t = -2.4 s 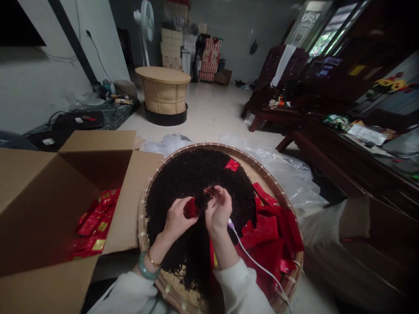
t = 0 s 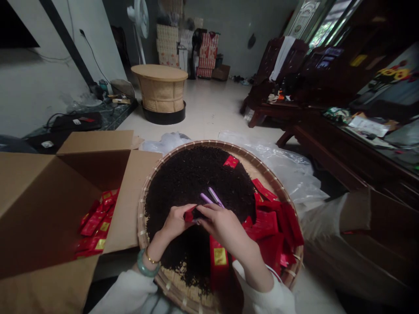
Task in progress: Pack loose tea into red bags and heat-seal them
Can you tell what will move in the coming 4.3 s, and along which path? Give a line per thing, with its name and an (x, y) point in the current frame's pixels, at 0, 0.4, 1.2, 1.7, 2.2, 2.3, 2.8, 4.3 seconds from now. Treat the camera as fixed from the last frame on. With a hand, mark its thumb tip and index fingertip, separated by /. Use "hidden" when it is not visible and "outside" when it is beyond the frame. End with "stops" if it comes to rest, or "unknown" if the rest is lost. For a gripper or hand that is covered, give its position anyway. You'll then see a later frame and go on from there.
left hand: (196, 219)/(199, 207) (196, 220)/(200, 208) (198, 219)/(198, 206) (198, 217)/(194, 208) (202, 226)/(198, 216) (202, 224)/(199, 213) (201, 224)/(199, 213) (200, 219)/(197, 210)
right hand: (200, 219)/(194, 213) (198, 218)/(197, 215) (202, 208)/(199, 207) (200, 219)/(196, 207) (202, 223)/(201, 213) (202, 223)/(198, 211) (212, 217)/(213, 217) (210, 223)/(200, 212)

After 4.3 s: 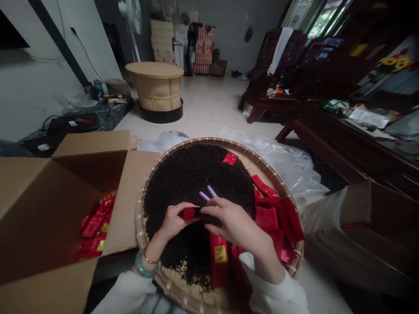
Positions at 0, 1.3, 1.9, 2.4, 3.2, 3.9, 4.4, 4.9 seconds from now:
red tea bag with gold label: (190, 214) (188, 223) (187, 224) (189, 217) (188, 215) (190, 221) (190, 226) (187, 230)
purple heat sealer with white cord: (209, 194) (209, 194) (209, 194) (210, 196) (208, 207) (200, 206) (198, 206) (197, 207)
left hand: (199, 218)/(196, 209) (195, 205)/(192, 208) (193, 203)/(189, 208) (200, 214)/(197, 207) (198, 211)/(195, 205) (201, 220)/(199, 212) (201, 220)/(199, 212) (193, 203)/(193, 207)
right hand: (208, 223)/(199, 212) (194, 211)/(198, 218) (194, 205)/(196, 207) (207, 197)/(207, 191) (208, 217)/(211, 203) (203, 205)/(200, 208) (196, 207)/(204, 211) (194, 208)/(200, 211)

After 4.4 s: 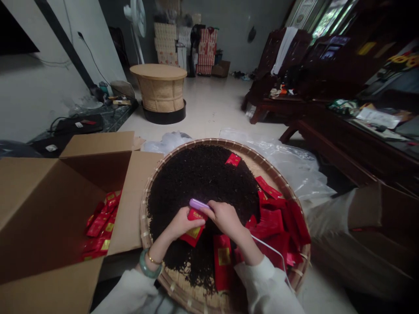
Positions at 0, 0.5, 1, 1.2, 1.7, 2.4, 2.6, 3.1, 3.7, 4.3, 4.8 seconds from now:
red tea bag with gold label: (194, 227) (191, 231) (189, 231) (189, 231) (189, 231) (196, 215) (195, 221) (191, 225) (190, 221) (191, 224) (132, 197)
purple heat sealer with white cord: (202, 208) (200, 208) (199, 207) (199, 207) (199, 207) (213, 199) (210, 203) (203, 203) (214, 203) (222, 211) (222, 211)
left hand: (205, 221)/(202, 213) (197, 204)/(197, 208) (196, 205)/(195, 209) (196, 205)/(196, 209) (197, 204)/(196, 208) (204, 216)/(202, 209) (206, 219)/(202, 211) (199, 205)/(198, 209) (194, 202)/(192, 204) (193, 201)/(195, 209) (116, 189)/(124, 183)
right hand: (200, 208)/(207, 212) (198, 209)/(204, 212) (197, 208)/(202, 213) (197, 208)/(202, 213) (198, 208)/(202, 214) (212, 199)/(209, 199) (206, 201)/(204, 202) (200, 204)/(199, 204) (208, 205)/(213, 197) (204, 202)/(198, 211) (220, 251)/(217, 229)

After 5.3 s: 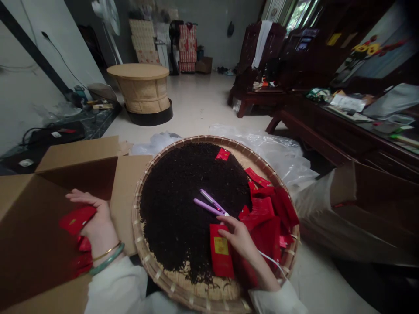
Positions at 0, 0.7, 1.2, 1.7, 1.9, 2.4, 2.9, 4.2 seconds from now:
red tea bag with gold label: (221, 249) (204, 230) (194, 223) (192, 230) (192, 228) (195, 224) (192, 220) (197, 204)
red tea bag with gold label: hidden (203, 238) (189, 232) (181, 237) stops
left hand: (78, 201)/(96, 194) (201, 222)/(203, 229) (186, 227)/(188, 231) (192, 223)/(195, 223) (192, 222)/(195, 220) (192, 222)/(195, 219) (185, 215)/(191, 207) (191, 209)/(198, 195)
right hand: (219, 231)/(216, 218) (209, 219)/(210, 209) (210, 224)/(208, 225) (203, 213)/(198, 199) (204, 215)/(199, 201) (201, 218)/(199, 222) (196, 231)/(186, 221) (211, 197)/(192, 206)

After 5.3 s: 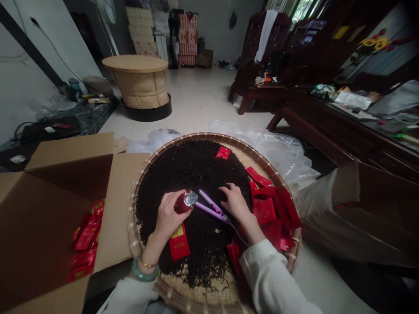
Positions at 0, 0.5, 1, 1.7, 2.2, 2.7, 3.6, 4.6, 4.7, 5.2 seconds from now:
left hand: (189, 205)/(186, 192) (189, 205)/(185, 192) (189, 206)/(185, 193) (188, 207)/(182, 192) (186, 204)/(178, 189) (192, 208)/(178, 191) (189, 206)/(176, 185) (190, 209)/(178, 187) (191, 211)/(183, 190) (189, 206)/(181, 191)
right hand: (223, 202)/(217, 189) (229, 187)/(232, 182) (228, 176)/(219, 177) (203, 182)/(183, 182) (222, 195)/(215, 176) (217, 198)/(213, 191) (189, 200)/(183, 198) (185, 199)/(185, 205) (191, 196)/(191, 203) (187, 203)/(184, 201)

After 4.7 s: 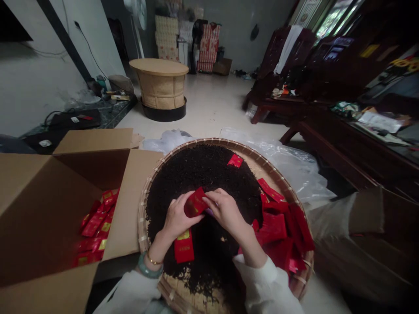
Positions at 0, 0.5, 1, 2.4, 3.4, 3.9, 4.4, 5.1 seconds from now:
red tea bag with gold label: (196, 202) (198, 201) (203, 210) (198, 225) (200, 220) (202, 220) (202, 220) (195, 219)
left hand: (200, 214)/(195, 191) (198, 209)/(192, 192) (205, 220)/(202, 208) (202, 206)/(199, 212) (205, 225)/(208, 199) (205, 225)/(206, 196) (207, 225)/(206, 195) (204, 225)/(193, 194)
right hand: (203, 198)/(202, 206) (198, 205)/(196, 202) (206, 200)/(205, 200) (201, 204)/(202, 209) (212, 220)/(209, 220) (211, 220)/(210, 220) (211, 219)/(211, 219) (219, 207)/(215, 196)

